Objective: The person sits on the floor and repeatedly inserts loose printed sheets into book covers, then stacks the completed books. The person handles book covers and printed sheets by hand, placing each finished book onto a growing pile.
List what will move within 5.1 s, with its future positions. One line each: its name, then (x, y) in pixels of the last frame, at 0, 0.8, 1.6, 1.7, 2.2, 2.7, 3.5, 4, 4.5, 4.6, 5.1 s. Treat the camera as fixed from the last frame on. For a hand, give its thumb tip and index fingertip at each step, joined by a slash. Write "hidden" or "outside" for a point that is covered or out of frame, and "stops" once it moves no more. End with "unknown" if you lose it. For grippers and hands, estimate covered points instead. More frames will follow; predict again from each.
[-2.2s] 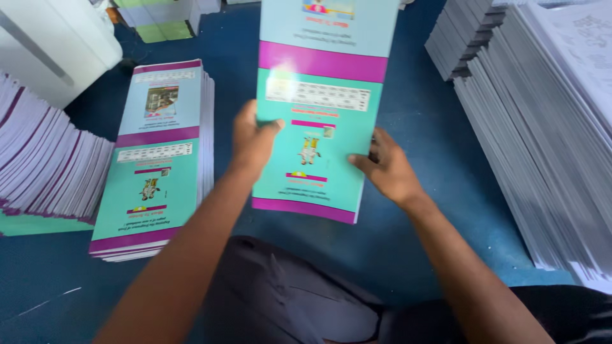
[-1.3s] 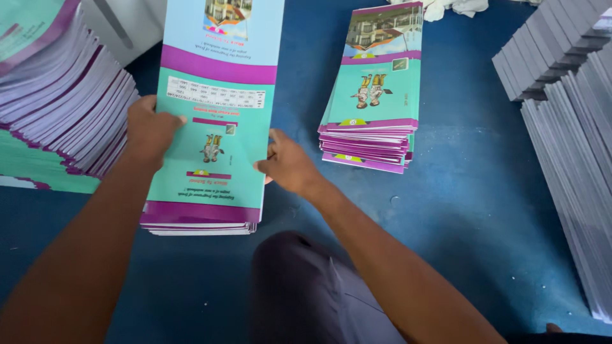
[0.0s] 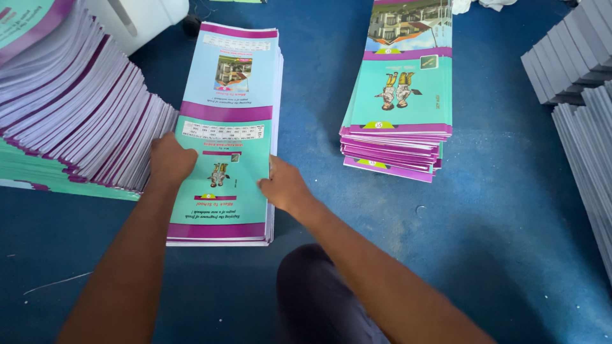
teal and purple book cover: (406, 54) (406, 54) (406, 54) (406, 54) (406, 54) (406, 54) (402, 79) (401, 79) (401, 87) (410, 92) (445, 113)
left hand: (194, 148)/(180, 136) (206, 158)/(176, 139) (324, 158)/(335, 143) (349, 162)/(352, 152) (343, 187)/(347, 174) (361, 182)/(357, 177) (368, 166)/(368, 168) (358, 167)/(358, 168) (360, 167)/(363, 167) (369, 172)/(372, 171) (404, 197)/(407, 193)
right hand: (260, 182)/(261, 162) (261, 183)/(269, 175) (364, 190)/(365, 185) (379, 194)/(380, 188) (423, 209)/(426, 200) (421, 166)/(429, 125) (439, 183)/(432, 165) (440, 146)/(464, 150) (449, 166)/(448, 160) (459, 176)/(460, 171) (463, 230)/(465, 226)

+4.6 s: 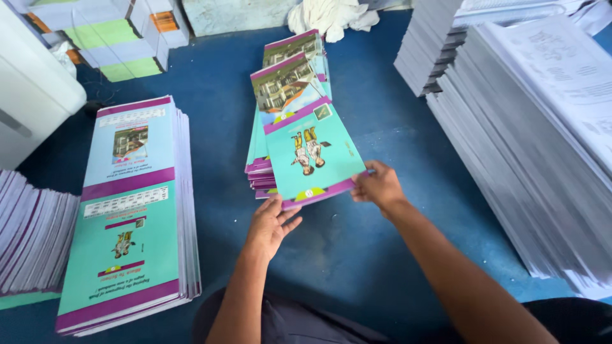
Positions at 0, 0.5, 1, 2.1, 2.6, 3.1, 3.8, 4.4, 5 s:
teal and purple book cover: (297, 116) (331, 126) (343, 139) (379, 142) (381, 162) (377, 165) stops
left hand: (278, 195)/(285, 193) (310, 209)/(316, 204) (315, 202)/(320, 199) (393, 205)/(389, 194) (359, 203)/(362, 196) (317, 210)/(325, 207) (311, 215)/(320, 213) (314, 211)/(322, 210) (315, 211)/(322, 209)
right hand: (355, 177)/(358, 171) (378, 222)/(381, 217) (367, 231)/(381, 221) (398, 195)/(387, 200) (419, 194)/(410, 195) (461, 210)/(459, 207) (378, 239)/(396, 216) (400, 218)/(417, 201) (575, 147)/(588, 127)

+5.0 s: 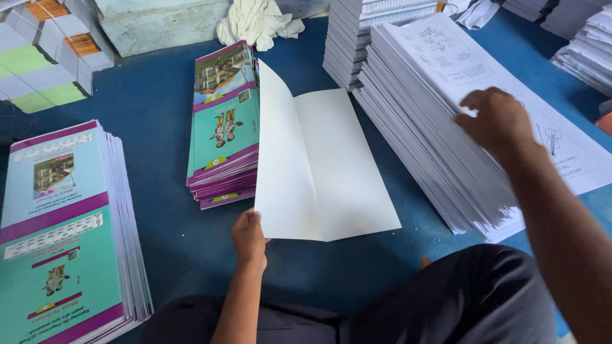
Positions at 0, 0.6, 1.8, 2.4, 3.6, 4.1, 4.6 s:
teal and purple book cover: (311, 164) (311, 165) (310, 164) (310, 164) (307, 166) (305, 172) (298, 173)
bunch of white printed sheets: (476, 84) (473, 83) (464, 87) (459, 86) (432, 80) (389, 108) (346, 147)
right hand: (456, 122)/(463, 104) (470, 120)/(477, 111) (477, 121)/(532, 131) (474, 127)/(519, 133) (467, 115)/(476, 108) (416, 149)/(419, 140) (373, 170)/(374, 161)

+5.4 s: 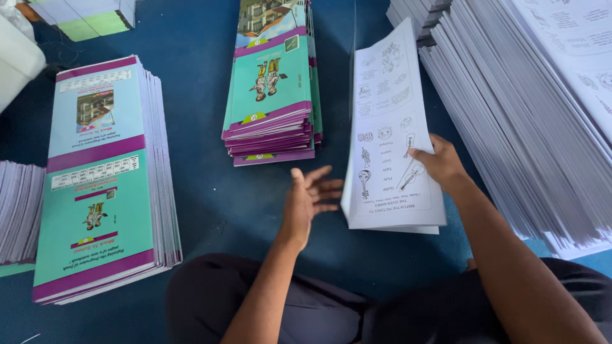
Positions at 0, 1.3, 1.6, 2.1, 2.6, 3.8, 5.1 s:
teal and purple book cover: (350, 143) (386, 129) (386, 127) (391, 120) (399, 103) (399, 51) (407, 117)
bunch of white printed sheets: (388, 124) hidden (408, 234) (413, 158) (421, 54) hidden hidden
left hand: (296, 173)/(329, 170) (350, 207)/(338, 197) (355, 203)/(356, 197) (358, 208)/(359, 202) (360, 210)/(362, 207) (336, 92)/(337, 85) (365, 143)/(366, 129)
right hand: (411, 152)/(414, 142) (410, 172)/(421, 172) (412, 171)/(423, 170) (414, 158)/(415, 151) (418, 151)/(426, 136) (441, 137)/(434, 121) (429, 139)/(441, 117)

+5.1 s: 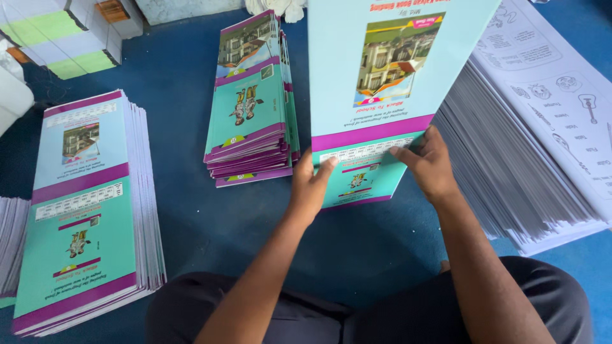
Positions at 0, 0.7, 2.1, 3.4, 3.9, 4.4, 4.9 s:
teal and purple book cover: (371, 132) (366, 128) (87, 103) (68, 184) stops
left hand: (334, 158)/(334, 145) (332, 162)/(332, 153) (72, 154)/(61, 138) (55, 223)/(39, 213) (61, 218)/(30, 219) (60, 220)/(46, 215) (75, 217)/(26, 201)
right hand: (393, 151)/(402, 130) (389, 154)/(394, 134) (173, 211)/(170, 191) (129, 257)/(138, 234) (127, 256)/(137, 229) (125, 256)/(137, 232) (126, 255)/(142, 229)

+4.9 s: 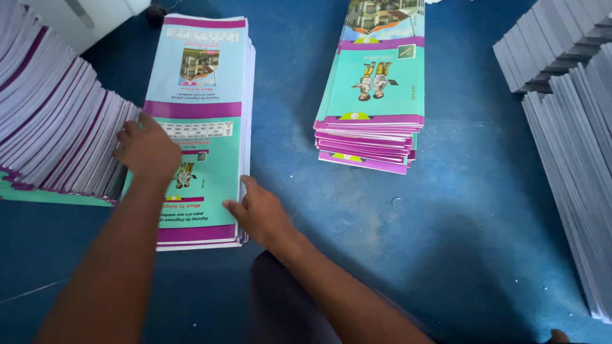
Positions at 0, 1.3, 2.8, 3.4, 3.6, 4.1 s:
teal and purple book cover: (381, 43) (381, 43) (391, 89) (426, 111) (429, 122) (446, 130)
left hand: (176, 143)/(139, 112) (345, 171)/(345, 160) (356, 177)/(357, 175) (393, 196)/(394, 194) (401, 201)/(398, 192) (466, 236)/(468, 201)
right hand: (228, 203)/(242, 181) (412, 198)/(419, 179) (439, 204)/(439, 198) (431, 247)/(437, 229) (431, 259)/(436, 225) (472, 212)/(449, 208)

